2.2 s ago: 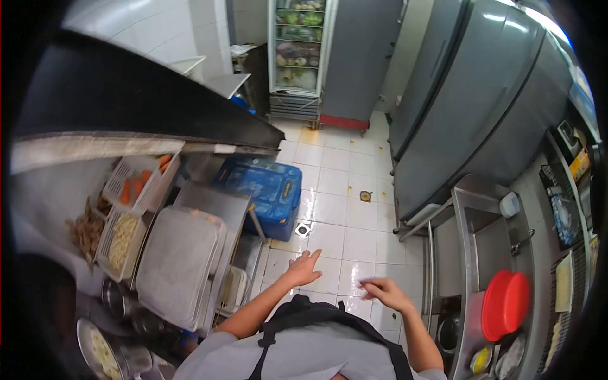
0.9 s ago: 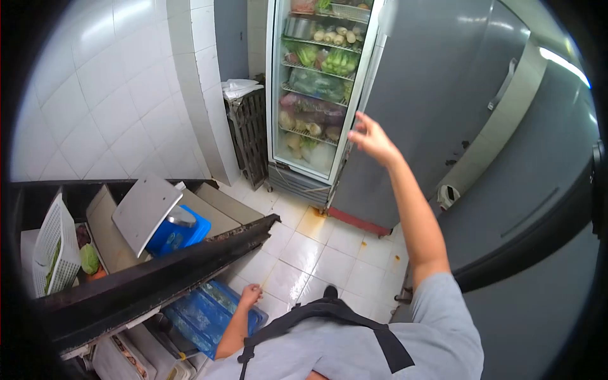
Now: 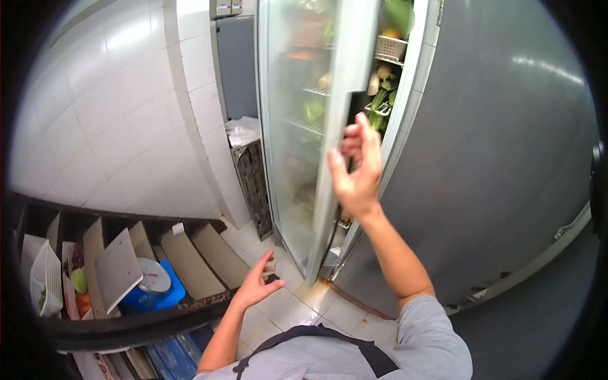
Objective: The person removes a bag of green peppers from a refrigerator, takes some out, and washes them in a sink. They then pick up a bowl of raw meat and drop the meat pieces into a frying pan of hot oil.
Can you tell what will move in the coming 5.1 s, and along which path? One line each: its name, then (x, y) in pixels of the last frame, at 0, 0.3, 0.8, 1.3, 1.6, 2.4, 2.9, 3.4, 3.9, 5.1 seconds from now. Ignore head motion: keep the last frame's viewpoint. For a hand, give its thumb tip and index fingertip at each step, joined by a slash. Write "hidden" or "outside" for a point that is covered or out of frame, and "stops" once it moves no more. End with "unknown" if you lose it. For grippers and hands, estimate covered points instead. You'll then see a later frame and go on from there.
glass refrigerator door: (309, 119) (224, 115) (192, 109) (190, 114) stops
clear plastic bag of green peppers: (325, 27) (325, 27) (328, 20) (315, 26) (289, 79) (316, 153) (318, 157) (322, 169) (326, 190) (303, 159)
left hand: (285, 284)/(271, 255) (257, 240)/(228, 222) (186, 214)/(170, 206) (178, 188)/(159, 181) (268, 112)/(289, 108) (304, 158)/(318, 156) (325, 173)/(320, 153) (328, 161)/(323, 160) (331, 175)/(330, 178) (303, 146)/(304, 148)
right hand: (336, 152)/(361, 117) (325, 75)/(331, 61) (320, 31)/(330, 22) (326, 16)/(326, 10) (299, 99)/(293, 87) (336, 151)/(337, 147) (331, 154)/(331, 141) (332, 147)/(333, 147) (333, 179)/(338, 179) (315, 150)/(312, 146)

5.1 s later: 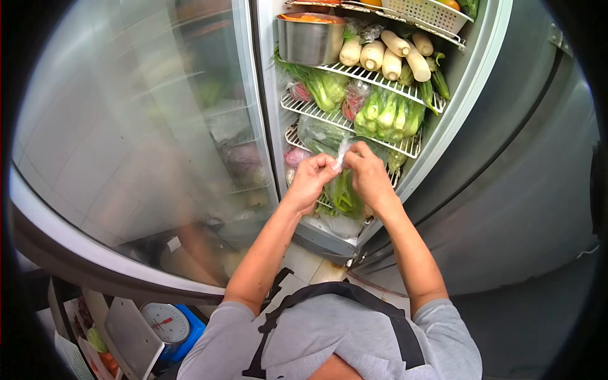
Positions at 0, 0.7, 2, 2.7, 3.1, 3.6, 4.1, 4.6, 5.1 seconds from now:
clear plastic bag of green peppers: (344, 190) (325, 214) (351, 173) (344, 173) (344, 175) (347, 185) stops
handful of green peppers: hidden hidden hidden hidden hidden hidden hidden (403, 216) (405, 198)
left hand: (338, 164)/(339, 167) (353, 187)/(349, 185) (343, 189)/(337, 163) (348, 182)/(333, 160) (346, 183)/(331, 162) (345, 189)/(338, 177) (344, 191)/(340, 179) (343, 193)/(345, 183) (347, 193)/(343, 176)
right hand: (354, 167)/(349, 162) (338, 192)/(338, 187) (373, 175)/(371, 169) (359, 179)/(360, 168) (356, 182)/(355, 177) (363, 178)/(361, 178) (361, 188)/(366, 189) (386, 182)/(385, 191) (366, 184)/(367, 177)

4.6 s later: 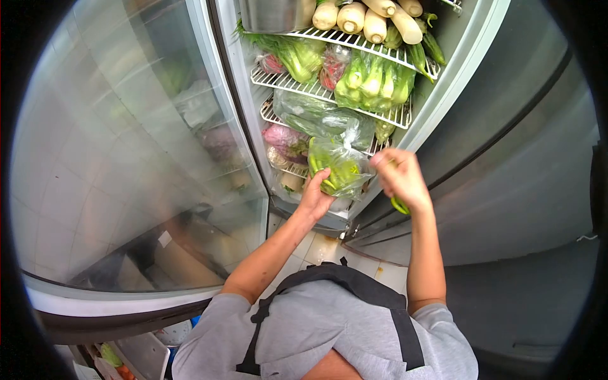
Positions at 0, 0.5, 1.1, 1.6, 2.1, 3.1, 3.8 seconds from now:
handful of green peppers: (397, 198) (398, 178) (399, 150) (400, 194) (388, 195) (382, 193) (365, 162)
right hand: (376, 160)/(375, 170) (353, 162)/(353, 154) (393, 122)/(386, 124) (362, 174)/(364, 167) (348, 181)/(352, 168) (352, 171)/(357, 162) (349, 144)/(350, 141)

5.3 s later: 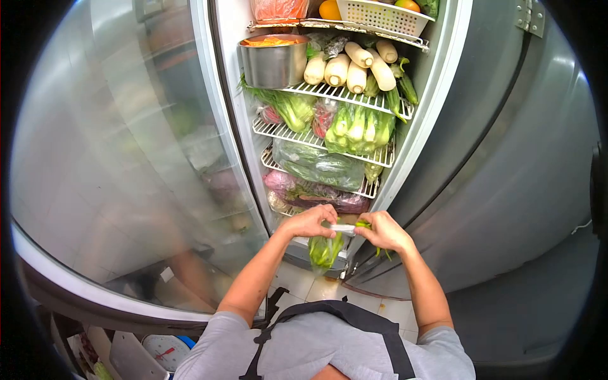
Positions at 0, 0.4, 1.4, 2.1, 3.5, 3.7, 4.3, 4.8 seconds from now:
clear plastic bag of green peppers: (325, 250) (380, 196) (336, 208) (337, 217) outside outside hidden hidden
handful of green peppers: (373, 237) (345, 269) (352, 204) (347, 198) (368, 264) (367, 278) (339, 349) outside
left hand: (334, 236)/(333, 227) (351, 215)/(352, 211) (340, 199)/(341, 198) (338, 208)/(335, 200) (318, 14)/outside (324, 15)/outside (327, 360)/(294, 336) outside
right hand: (357, 233)/(362, 227) (344, 241)/(339, 238) (346, 200)/(353, 197) (342, 199)/(348, 198) (356, 264)/(356, 260) (349, 265)/(350, 265) (311, 345)/(307, 343) outside

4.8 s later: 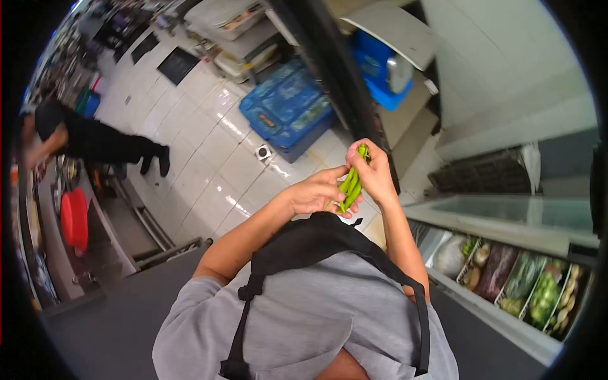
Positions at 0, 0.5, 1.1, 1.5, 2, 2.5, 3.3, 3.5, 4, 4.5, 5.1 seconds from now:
handful of green peppers: (353, 180) (169, 161) (127, 153) (114, 172) (83, 187) (77, 200) (91, 254) (90, 261) (92, 268) (85, 275) (87, 270)
left hand: (348, 193)/(362, 179) (172, 150)/(178, 150) (127, 141)/(131, 144) (113, 162)/(117, 163) (79, 179)/(82, 176) (74, 196)/(76, 192) (88, 254)/(89, 257) (87, 263)/(89, 265) (91, 271)/(91, 268) (82, 274)/(82, 274) (86, 266)/(87, 266)
right hand: (350, 153)/(350, 155) (173, 123)/(169, 122) (131, 134)/(129, 135) (117, 159)/(116, 158) (85, 169)/(87, 170) (71, 195)/(72, 198) (85, 245)/(88, 245) (86, 251)/(88, 250) (86, 255)/(85, 255) (94, 233)/(95, 236) (94, 202)/(95, 204)

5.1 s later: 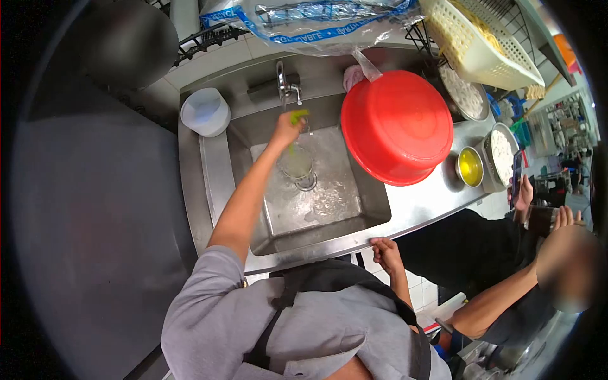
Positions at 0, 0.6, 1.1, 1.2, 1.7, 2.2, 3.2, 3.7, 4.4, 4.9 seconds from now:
handful of green peppers: (298, 117) (301, 95) (286, 158) (324, 216) (433, 312) outside hidden hidden hidden hidden
left hand: (305, 121)/(304, 121) (304, 88)/(309, 91) (299, 160)/(298, 152) (327, 224)/(327, 219) (440, 313)/(439, 312) outside (455, 275)/(450, 273) (493, 234)/(490, 232) (459, 244)/(457, 240) (505, 187)/(503, 172)
right hand: (377, 241)/(372, 242) (384, 321)/(381, 319) (364, 341)/(363, 337) (364, 347)/(363, 344) (387, 361)/(385, 359) (381, 375)/(381, 373) (505, 293)/(503, 294) (506, 243)/(504, 243) unknown

